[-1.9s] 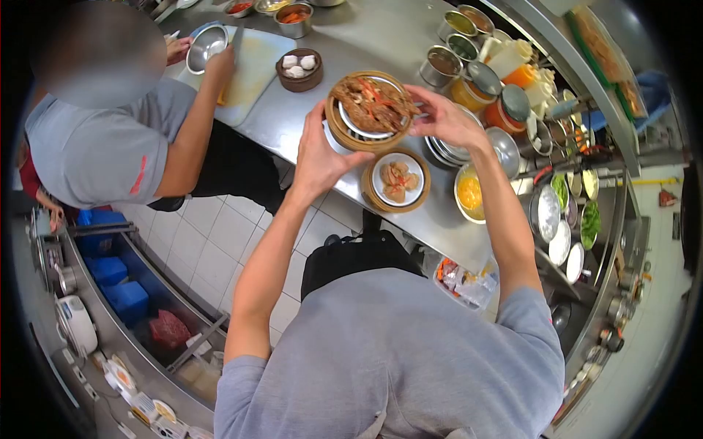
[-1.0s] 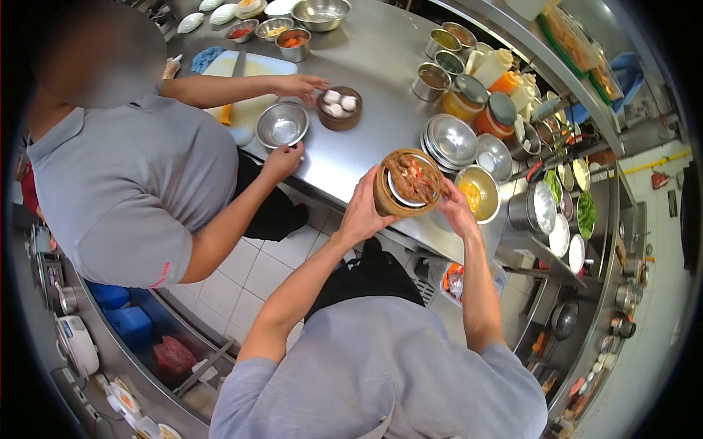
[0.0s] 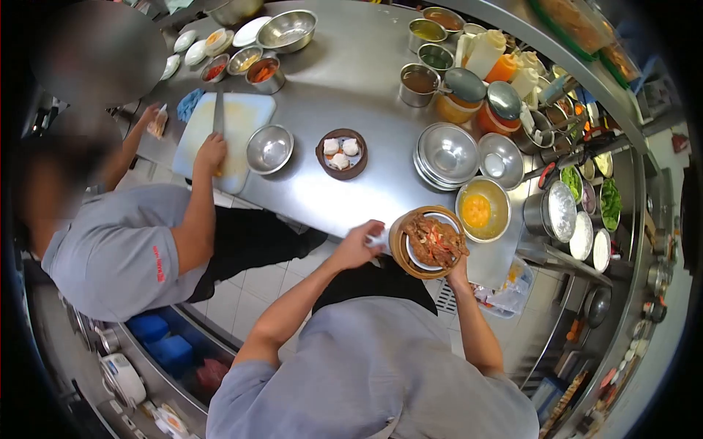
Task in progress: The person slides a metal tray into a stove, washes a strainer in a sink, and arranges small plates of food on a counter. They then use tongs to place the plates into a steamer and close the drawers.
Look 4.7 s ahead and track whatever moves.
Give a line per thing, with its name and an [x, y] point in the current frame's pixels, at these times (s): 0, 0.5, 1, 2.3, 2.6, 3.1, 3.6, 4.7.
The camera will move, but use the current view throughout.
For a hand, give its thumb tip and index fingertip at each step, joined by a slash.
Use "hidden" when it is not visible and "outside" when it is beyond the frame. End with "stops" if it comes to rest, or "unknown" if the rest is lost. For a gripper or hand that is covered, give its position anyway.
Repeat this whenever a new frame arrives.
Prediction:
light bamboo steamer basket with chicken feet: [431, 241] [436, 240] [438, 236] [458, 313] [487, 368] hidden hidden hidden
dark steamer basket with three dumplings: [342, 154] [341, 154] [364, 192] [390, 244] [448, 302] [538, 353] [590, 347] [648, 232]
left hand: [382, 248]/[383, 228] [336, 130]/[334, 132] [346, 180]/[343, 179] [370, 238]/[362, 233] [429, 291]/[424, 284] [539, 342]/[539, 336] [592, 338]/[591, 332] [644, 231]/[641, 226]
right hand: [446, 243]/[444, 236] [435, 266]/[417, 258] [433, 267]/[414, 263] [469, 317]/[464, 299] [489, 367]/[491, 352] unknown

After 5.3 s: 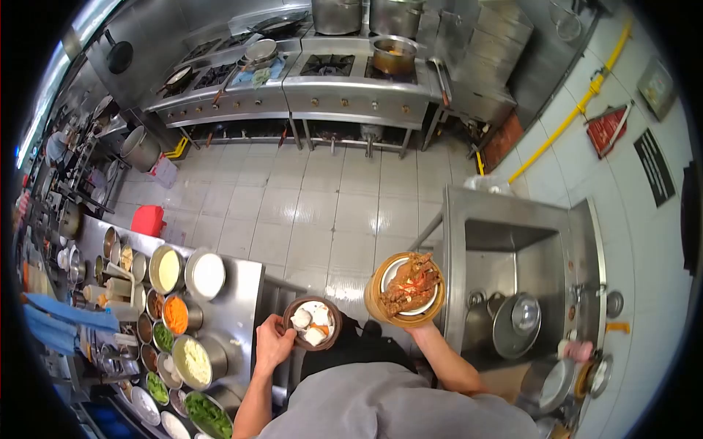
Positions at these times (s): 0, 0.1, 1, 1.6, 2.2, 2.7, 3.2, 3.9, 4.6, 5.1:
light bamboo steamer basket with chicken feet: hidden hidden [433, 100] [438, 78] [438, 75] [436, 64] stops
light bamboo steamer basket with plate of meat pieces: hidden hidden [420, 112] [427, 89] [427, 85] stops
dark steamer basket with three dumplings: [312, 323] [317, 294] [361, 103] [372, 78] [376, 75] [396, 77] [440, 80] [453, 78] [446, 79] [447, 83]
slatted steel steamer drawer: hidden hidden [484, 77] [484, 77] [484, 77] [484, 77] [490, 80] [496, 88] stops
left hand: [290, 331]/[286, 327] [295, 302]/[291, 299] [349, 100]/[346, 102] [361, 74]/[358, 75] [366, 71]/[364, 72] [386, 74]/[384, 74] [432, 74]/[429, 75] [446, 71]/[443, 73] [439, 73]/[436, 74] [440, 77]/[437, 78]

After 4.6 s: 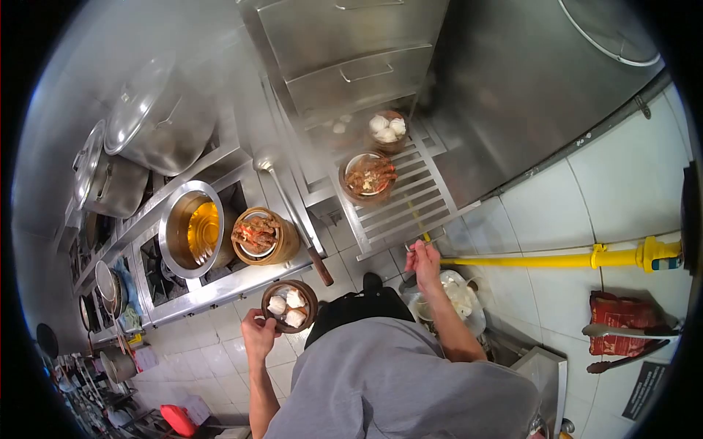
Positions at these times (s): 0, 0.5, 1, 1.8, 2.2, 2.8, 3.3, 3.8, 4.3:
dark steamer basket with three dumplings: [289, 306] [294, 309] [292, 317] [310, 315] [344, 369] [380, 418] [376, 418] [349, 363] [263, 317]
brown steamer basket with white buns: [388, 130] [388, 130] [398, 140] [474, 434] outside outside outside outside hidden
left hand: [270, 320]/[268, 315] [278, 324]/[275, 319] [274, 331]/[272, 326] [288, 306]/[293, 299] [327, 363]/[332, 356] [369, 421]/[374, 415] [364, 420]/[368, 415] [331, 361]/[328, 352] [248, 322]/[244, 318]
right hand: [418, 240]/[411, 252] [407, 142]/[411, 145] [413, 141]/[419, 142] [478, 421]/[477, 416] outside outside outside [486, 435]/outside [367, 293]/[371, 290]

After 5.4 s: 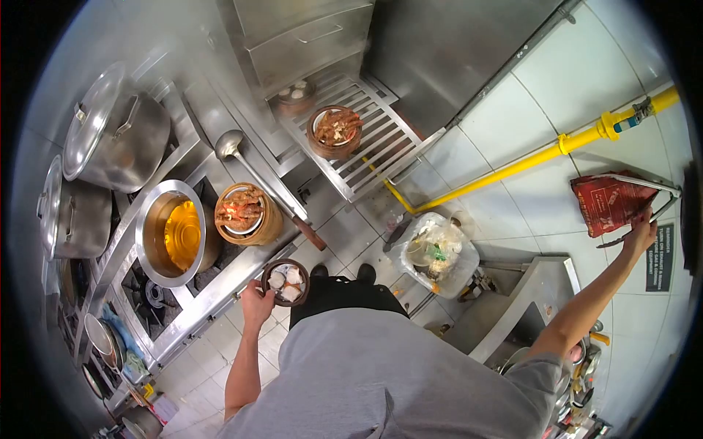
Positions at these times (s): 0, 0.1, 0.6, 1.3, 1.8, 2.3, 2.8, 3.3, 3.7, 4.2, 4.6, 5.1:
dark steamer basket with three dumplings: [286, 282] [286, 284] [279, 296] [286, 293] [281, 304] [259, 315] [257, 299] [333, 286] [401, 343] [452, 361] [445, 320] [368, 151]
metal tongs with black grips: [645, 203] [644, 199] [646, 195] [641, 227] [459, 157] [369, 133] [409, 120] [585, 382] outside outside outside [544, 413]
brown steamer basket with cooked chicken feet: [334, 131] [334, 131] [334, 131] [334, 131] [334, 131] [336, 130] [355, 123] [534, 292] [507, 438] outside [503, 434] [503, 434]
left hand: [269, 292]/[264, 288] [270, 294]/[264, 290] [265, 307]/[259, 304] [272, 305]/[266, 302] [268, 316]/[262, 313] [248, 328]/[244, 326] [240, 311]/[237, 305] [308, 287]/[311, 278] [386, 347]/[389, 339] [450, 369]/[451, 362] [439, 326]/[437, 322] [349, 147]/[340, 146]
right hand: [649, 208]/[645, 210] [651, 206]/[647, 209] [662, 199]/[657, 206] [658, 242]/[657, 215] [454, 122]/[450, 123] [365, 113]/[366, 123] [413, 99]/[407, 116] [588, 362]/[573, 367] outside outside outside [557, 410]/[555, 409]

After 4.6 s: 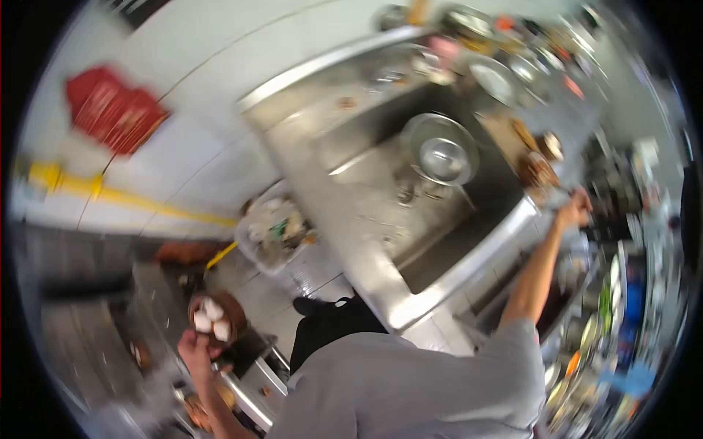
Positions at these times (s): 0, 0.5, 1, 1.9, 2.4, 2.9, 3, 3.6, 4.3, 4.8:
dark steamer basket with three dumplings: [215, 318] [149, 318] [162, 295] stops
metal tongs with black grips: [577, 200] [439, 162] [173, 220] [114, 321] [119, 319] [115, 325] [112, 324] [140, 281] [390, 234] [489, 241]
dark steamer basket with four siu mai: [144, 329] [144, 329] hidden hidden [145, 328] [146, 334] [141, 335] [178, 245] [327, 188] [420, 191]
left hand: [203, 336]/[203, 335] [145, 332]/[147, 333] [161, 308]/[166, 311] [206, 373]/[209, 372] [213, 378]/[215, 377] [193, 376]/[191, 377] [173, 373]/[169, 374] [162, 275]/[151, 268] [310, 203]/[301, 192] [419, 191]/[415, 177]
right hand: [578, 191]/[576, 194] [438, 137]/[442, 135] [166, 215]/[161, 203] [116, 331]/[116, 328] [114, 325]/[119, 323] [109, 329]/[116, 328] [106, 327]/[112, 326] [130, 279]/[144, 273] [366, 216]/[372, 225] [493, 229]/[484, 233]

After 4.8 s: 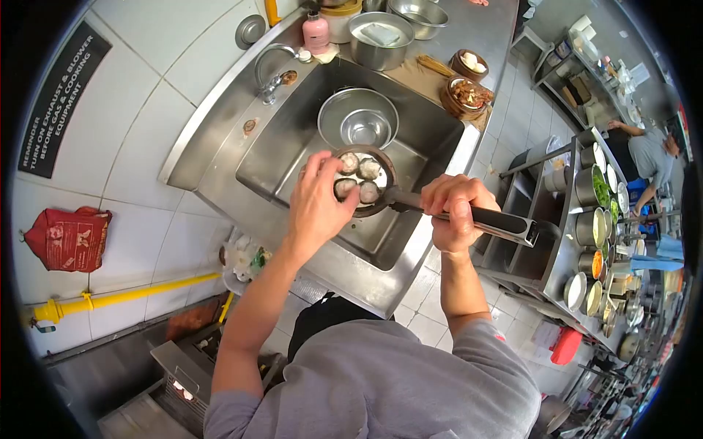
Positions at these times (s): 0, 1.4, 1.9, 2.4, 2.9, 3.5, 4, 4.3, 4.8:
light bamboo steamer basket with chicken feet: outside outside outside outside outside outside outside outside [207, 436]
metal tongs with black grips: [461, 215] [470, 106] [467, 58] [398, 149] [165, 376] outside outside outside outside
dark steamer basket with four siu mai: [361, 180] [389, 116] [421, 71] [419, 74] [419, 74] hidden hidden hidden hidden
left hand: [353, 187]/[340, 173] [313, 179]/[309, 163] [261, 273]/[255, 263] [241, 331]/[236, 328] [255, 404]/[251, 403] outside outside outside outside
right hand: [458, 199]/[450, 206] [476, 76]/[470, 96] [467, 37]/[462, 45] [390, 137]/[383, 140] [154, 375]/[151, 366] outside outside outside outside

